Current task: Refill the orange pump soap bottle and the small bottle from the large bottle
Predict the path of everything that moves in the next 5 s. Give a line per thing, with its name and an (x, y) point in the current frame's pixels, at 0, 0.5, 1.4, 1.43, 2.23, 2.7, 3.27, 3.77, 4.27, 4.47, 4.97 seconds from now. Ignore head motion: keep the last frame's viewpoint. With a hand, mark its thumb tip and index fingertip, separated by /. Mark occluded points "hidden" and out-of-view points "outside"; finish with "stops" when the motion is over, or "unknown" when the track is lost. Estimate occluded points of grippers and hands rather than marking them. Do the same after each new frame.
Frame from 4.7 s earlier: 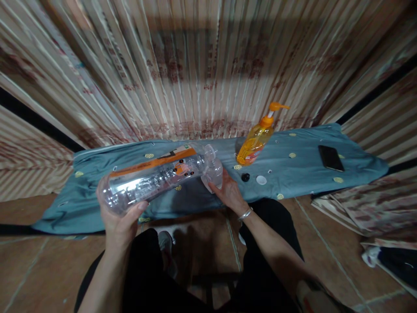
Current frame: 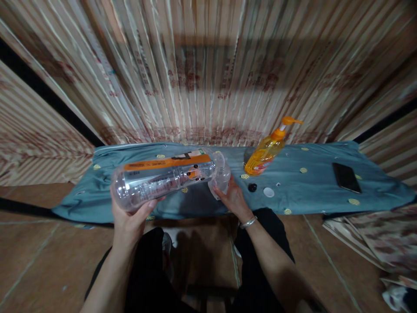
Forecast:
left hand: (156, 198)/(128, 169) (157, 200)/(130, 170) (156, 200)/(129, 170) (156, 200)/(130, 170) (156, 200)/(134, 172) (156, 200)/(136, 172) (156, 200)/(132, 171) (157, 200)/(135, 173) (156, 201)/(136, 174) stops

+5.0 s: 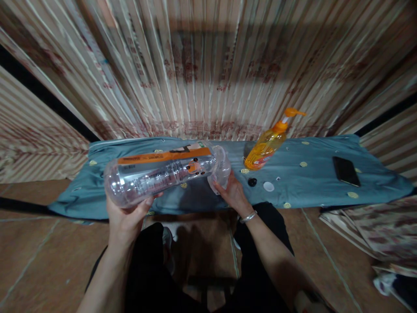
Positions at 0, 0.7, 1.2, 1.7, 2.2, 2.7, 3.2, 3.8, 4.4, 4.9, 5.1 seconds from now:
left hand: (155, 197)/(134, 171) (155, 195)/(133, 167) (156, 195)/(131, 166) (155, 195)/(133, 168) (155, 194)/(130, 166) (155, 195)/(128, 163) (156, 195)/(131, 166) (155, 195)/(131, 166) (155, 194)/(128, 163) stops

